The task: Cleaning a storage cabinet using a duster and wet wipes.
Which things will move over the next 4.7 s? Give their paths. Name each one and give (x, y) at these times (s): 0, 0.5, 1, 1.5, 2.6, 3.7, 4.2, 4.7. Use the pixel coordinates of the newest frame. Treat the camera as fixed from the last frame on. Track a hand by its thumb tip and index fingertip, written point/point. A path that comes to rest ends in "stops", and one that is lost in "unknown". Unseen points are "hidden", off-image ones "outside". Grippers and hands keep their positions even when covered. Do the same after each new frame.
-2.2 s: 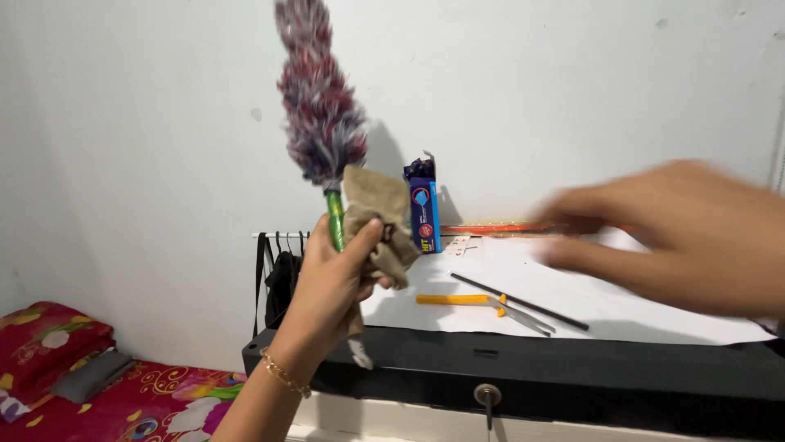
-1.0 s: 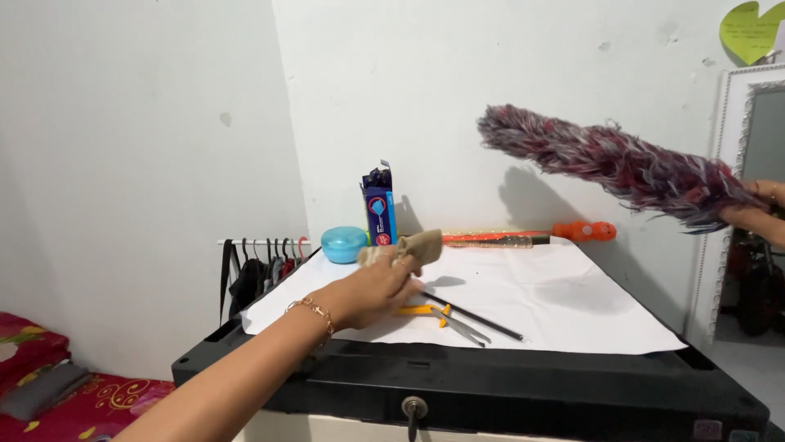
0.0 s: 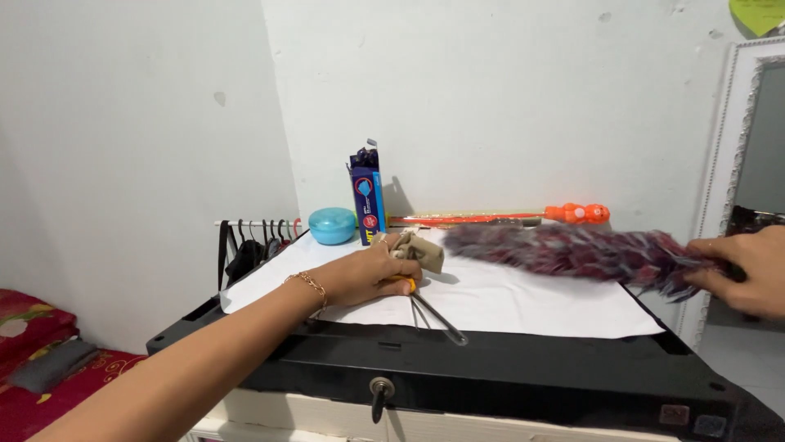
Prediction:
red-grey fluffy duster: (589, 254) (587, 249) (582, 239) (561, 238) (564, 244) (534, 262) (544, 257) (520, 274)
beige cloth: (417, 250) (355, 258) (355, 262) (365, 254) (362, 228) (389, 270) stops
yellow razor: (408, 284) (339, 291) (345, 290) (347, 273) (342, 246) (357, 289) (356, 294) (354, 298)
thin black pencil in clear wrapper: (438, 317) (385, 316) (396, 303) (415, 293) (395, 239) (385, 325) (342, 322) (335, 342)
metal tweezers: (420, 313) (376, 327) (370, 331) stops
small black hair clip: hidden (372, 292) (372, 292) (369, 293) (352, 271) hidden hidden hidden
left hand: (412, 288)/(415, 289) (347, 301)/(364, 291) (347, 291)/(348, 288) (362, 291)/(371, 274) (358, 260)/(344, 270) (368, 321)/(372, 305) (367, 320)/(358, 310) (368, 322)/(362, 305)
right hand: (687, 276)/(689, 270) (679, 273)/(690, 264) (679, 263)/(681, 246) (643, 265)/(654, 265) (650, 272)/(660, 256) (622, 290)/(624, 294) (618, 281)/(644, 289) (607, 312)/(612, 304)

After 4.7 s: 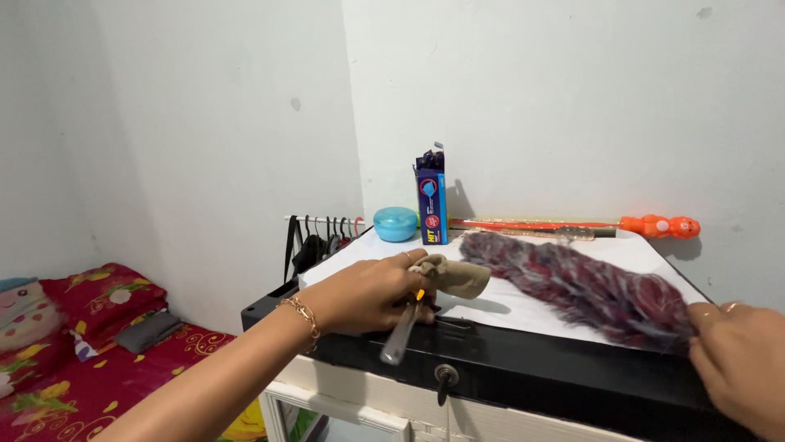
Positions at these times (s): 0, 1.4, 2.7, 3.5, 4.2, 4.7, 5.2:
red-grey fluffy duster: (589, 289) (526, 279) (412, 231) (397, 273) (572, 224) (546, 197) (523, 274)
beige cloth: (454, 276) (455, 265) outside (292, 91) (366, 145) (429, 177) (310, 184)
yellow razor: (420, 295) (418, 292) (61, 27) (265, 138) (352, 193) (408, 236) (293, 252)
thin black pencil in clear wrapper: (401, 334) (369, 345) outside (233, 222) (337, 286) (400, 352) (287, 367)
metal tweezers: (453, 323) (447, 306) (161, 42) (339, 120) (459, 169) (627, 220) (451, 227)
small black hair clip: hidden hidden (113, 36) (288, 134) (374, 184) hidden hidden
left hand: (430, 320)/(424, 303) (428, 305)/(429, 293) (139, 65)/(116, 35) (300, 149)/(293, 142) (381, 194)/(369, 193) (437, 234)/(418, 230) (345, 253)/(317, 239)
right hand: (693, 338)/(700, 330) (593, 293)/(608, 313) (492, 253)/(499, 267) (533, 279)/(502, 267) (701, 269)/(682, 238) (713, 254)/(681, 237) (662, 289)/(640, 290)

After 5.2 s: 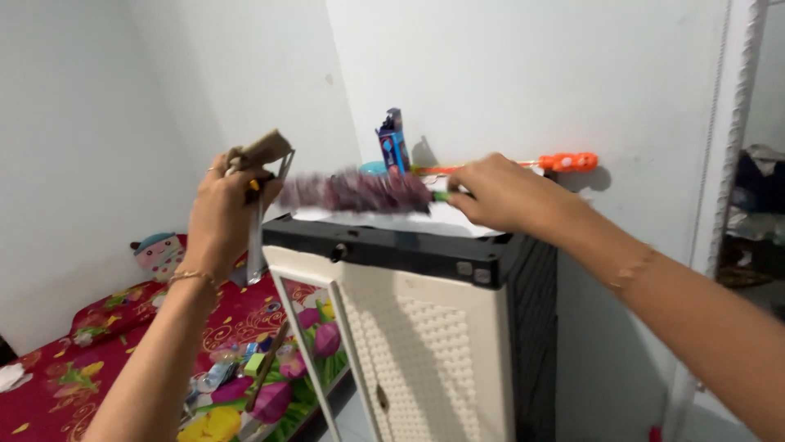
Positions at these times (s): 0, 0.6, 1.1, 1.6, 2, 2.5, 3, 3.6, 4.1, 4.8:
red-grey fluffy duster: (370, 193) (385, 187) (337, 183) (361, 197) (386, 199) (490, 137) (479, 169) (431, 197) (399, 248) (365, 224)
beige cloth: (259, 151) (267, 167) (250, 180) (229, 203) (257, 183) (281, 166) (307, 141) (285, 123) (241, 153) (315, 160)
yellow razor: (254, 185) (261, 202) (245, 215) (225, 236) (251, 215) (277, 198) (304, 178) (285, 169) (243, 204) (313, 196)
thin black pencil in clear wrapper: (255, 239) (266, 259) (249, 279) (229, 299) (252, 277) (281, 260) (319, 240) (302, 246) (265, 287) (321, 262)
metal tweezers: (286, 166) (294, 181) (278, 195) (258, 216) (285, 196) (307, 179) (333, 158) (321, 139) (282, 170) (345, 172)
left hand: (281, 186)/(270, 179) (289, 202)/(275, 196) (272, 214)/(261, 206) (252, 235)/(241, 229) (277, 214)/(267, 207) (293, 195)/(288, 195) (321, 173)/(311, 174) (310, 163)/(297, 158) (275, 193)/(256, 192) (341, 193)/(327, 185)
right hand: (453, 198)/(458, 202) (466, 199)/(470, 207) (397, 198)/(400, 199) (402, 210)/(407, 211) (433, 224)/(429, 218) (577, 156)/(555, 157) (617, 193)/(576, 178) (578, 224)/(530, 207) (539, 261)/(509, 254) (425, 252)/(422, 259)

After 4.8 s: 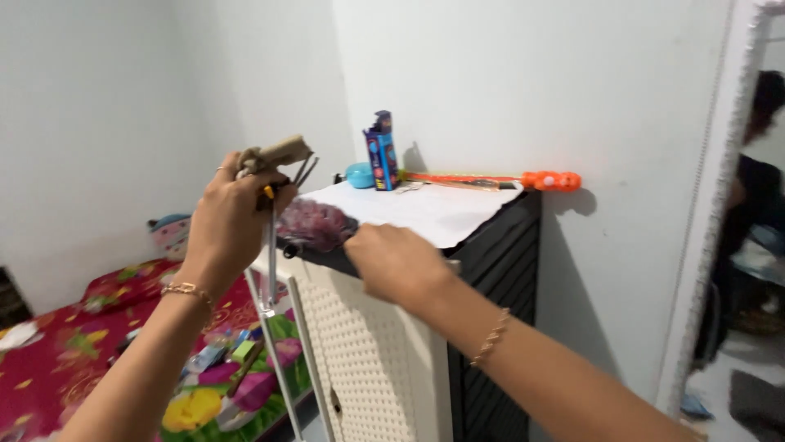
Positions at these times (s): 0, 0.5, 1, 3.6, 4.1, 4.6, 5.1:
red-grey fluffy duster: (316, 225) (304, 219) (299, 207) hidden (576, 158) (566, 153) (524, 142)
beige cloth: (273, 156) (290, 166) (309, 171) (278, 125) (290, 128) (284, 136) (264, 147)
yellow razor: (269, 192) (284, 193) (300, 194) (270, 168) (281, 170) (276, 175) (255, 185)
thin black pencil in clear wrapper: (269, 258) (276, 244) (283, 228) (263, 243) (278, 238) (271, 240) (250, 251)
metal tweezers: (304, 171) (314, 180) (329, 182) (313, 141) (325, 146) (315, 154) (298, 163)
left hand: (296, 191)/(285, 182) (305, 194)/(300, 188) (324, 194)/(321, 188) (300, 158)/(291, 153) (304, 163)/(305, 158) (299, 169)/(295, 162) (280, 179)/(276, 175)
right hand: (374, 259)/(372, 267) (352, 242)/(349, 248) (349, 227)/(349, 224) unknown

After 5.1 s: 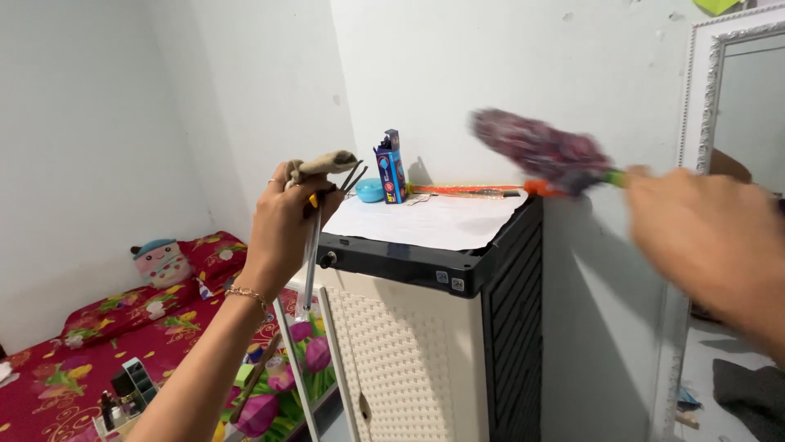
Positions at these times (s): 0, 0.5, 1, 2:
red-grey fluffy duster: (552, 152) (414, 213) (356, 195) (263, 231)
beige cloth: (321, 165) (314, 180) (263, 204) (179, 231)
yellow razor: (313, 200) (304, 214) (257, 236) (170, 259)
thin black pencil in clear wrapper: (310, 262) (301, 278) (259, 295) (163, 315)
metal tweezers: (352, 178) (342, 193) (293, 212) (203, 240)
left hand: (336, 193)/(331, 190) (331, 210)/(322, 205) (285, 229)/(275, 225) (202, 253)/(194, 246)
right hand: (658, 199)/(652, 204) (495, 215)/(495, 219) (433, 203)/(435, 209) (331, 228)/(331, 231)

